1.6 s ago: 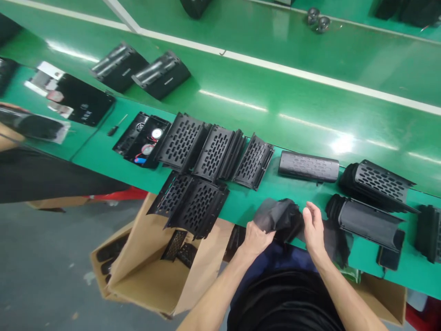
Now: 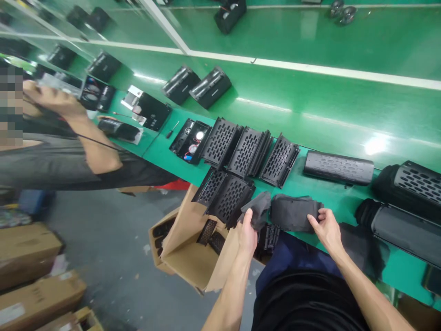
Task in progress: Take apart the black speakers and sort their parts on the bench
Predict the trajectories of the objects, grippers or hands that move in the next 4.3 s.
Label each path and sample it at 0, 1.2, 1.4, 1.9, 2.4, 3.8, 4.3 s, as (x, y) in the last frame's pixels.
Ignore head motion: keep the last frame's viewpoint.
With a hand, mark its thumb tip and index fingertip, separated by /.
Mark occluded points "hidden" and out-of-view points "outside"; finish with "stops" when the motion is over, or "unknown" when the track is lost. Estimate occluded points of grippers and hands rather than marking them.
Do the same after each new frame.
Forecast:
small bunch of black mesh cloths: (258, 210) (300, 226) (302, 230) (299, 224) (299, 230) (308, 233) (311, 232)
left hand: (251, 207)/(256, 202) (293, 219)/(304, 220) (293, 219)/(304, 222) (287, 218)/(302, 218) unknown
right hand: (309, 215)/(319, 213) (308, 226)/(313, 229) (305, 232)/(311, 228) (307, 230)/(308, 235) (309, 231)/(313, 247) (336, 228)/(332, 226) (322, 231)/(323, 233)

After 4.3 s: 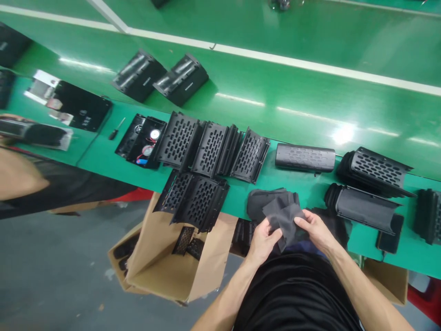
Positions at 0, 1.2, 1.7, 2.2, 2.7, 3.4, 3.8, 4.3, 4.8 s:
stack of black mesh cloths: (271, 200) (271, 200) (271, 200) (271, 200) (270, 205) (265, 209) (266, 207) (267, 212) (264, 213)
small bunch of black mesh cloths: (285, 222) (289, 230) (272, 229) (270, 230) (271, 212) hidden hidden hidden hidden
right hand: (294, 219)/(297, 220) (310, 222)/(306, 217) (278, 228)/(280, 219) (279, 234)/(281, 232) (284, 210)/(285, 202) (274, 206)/(270, 195) (276, 223)/(267, 209) (269, 211)/(275, 201) (278, 228)/(271, 218)

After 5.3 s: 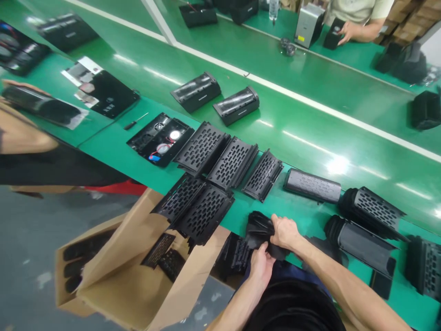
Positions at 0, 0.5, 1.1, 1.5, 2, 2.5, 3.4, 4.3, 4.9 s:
stack of black mesh cloths: (266, 232) (289, 208) (295, 212) stops
thin pile of black mesh cloths: (324, 250) (324, 250) (322, 259) (327, 263) (317, 256) (314, 256) (327, 274) (301, 238) (292, 232)
left hand: (270, 240)/(268, 240) (287, 221)/(285, 224) (296, 246)/(291, 244) (300, 251)/(299, 250) (284, 243)/(282, 248) (286, 244)/(282, 242) (282, 240)/(277, 241) (279, 225)/(282, 218) (266, 220)/(267, 211)
right hand: (275, 236)/(274, 224) (296, 226)/(296, 210) (326, 268)/(328, 263) (322, 265)/(316, 260) (319, 254)/(319, 254) (324, 261)/(322, 267) (322, 271)/(315, 270) (300, 247)/(301, 238) (296, 236)/(295, 240)

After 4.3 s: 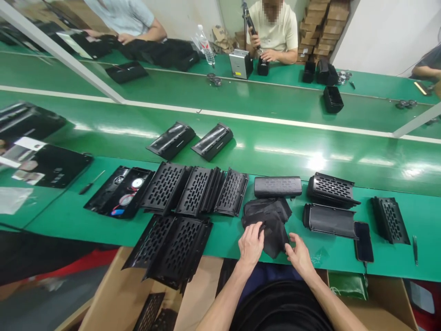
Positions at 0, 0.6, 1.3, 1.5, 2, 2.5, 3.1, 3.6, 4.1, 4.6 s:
thin pile of black mesh cloths: (274, 234) (267, 232) (268, 236) (267, 238) (265, 239) (266, 241) (273, 238) (272, 240) stops
left hand: (261, 232)/(263, 224) (249, 232)/(248, 223) (248, 236)/(246, 234) (248, 235)/(247, 233) (248, 235)/(246, 232) (244, 237)/(244, 233) (263, 241)/(264, 235) (261, 236)/(259, 230) (259, 228)/(260, 218) (259, 230)/(260, 227)
right hand: (286, 245)/(287, 236) (281, 236)/(282, 240) (289, 232)/(289, 232) (288, 230)/(288, 232) (263, 264)/(255, 262) (282, 237)/(284, 228) (284, 228)/(284, 230) (284, 230)/(284, 231) (284, 229)/(287, 226) (278, 216)/(277, 211)

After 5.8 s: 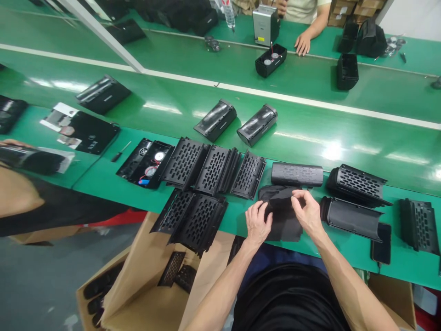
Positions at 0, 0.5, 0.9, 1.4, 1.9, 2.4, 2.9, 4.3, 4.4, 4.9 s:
single black mesh sheet: (281, 196) (283, 226) (282, 232) (280, 236) (282, 237) (287, 234) (281, 235) (290, 228) (289, 228) (282, 206)
left hand: (269, 213)/(267, 204) (275, 216)/(277, 216) (267, 216)/(269, 220) (264, 214)/(289, 219) (263, 214)/(288, 218) (263, 217)/(280, 220) (264, 219)/(286, 222) (272, 221)/(271, 229) (272, 221)/(269, 230) (266, 210)/(264, 210)
right hand: (292, 198)/(293, 200) (297, 210)/(298, 213) (298, 219)/(299, 220) (300, 227)/(295, 230) (301, 230)/(301, 236) (308, 232)/(310, 239) (294, 241)/(293, 244) (310, 224)/(308, 228) (308, 224)/(306, 228) (297, 208)/(297, 207)

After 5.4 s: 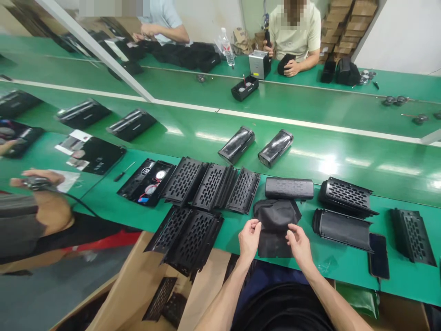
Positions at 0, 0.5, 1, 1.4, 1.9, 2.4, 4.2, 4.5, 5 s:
mesh-lined black grille panel: (345, 230) (345, 230) (345, 230) (345, 230) (345, 230) (341, 219) (313, 201) (311, 203) (309, 197)
glossy black speaker shell: (276, 148) (276, 148) (276, 148) (276, 148) (276, 148) (276, 148) (348, 197) (335, 191) (330, 188)
left hand: (260, 223)/(258, 222) (275, 226)/(277, 218) (282, 226)/(283, 221) (315, 227)/(313, 232) (318, 226)/(311, 231) (303, 214)/(312, 211) (292, 190)/(334, 185) (302, 191)/(342, 177) (303, 180)/(333, 174)
right hand: (288, 229)/(288, 225) (287, 234)/(285, 229) (349, 260)/(341, 262) (372, 228)/(366, 223) (373, 227)/(364, 226) (368, 221)/(362, 223) (363, 197)/(363, 158) (338, 200)/(346, 156) (328, 195)/(333, 156)

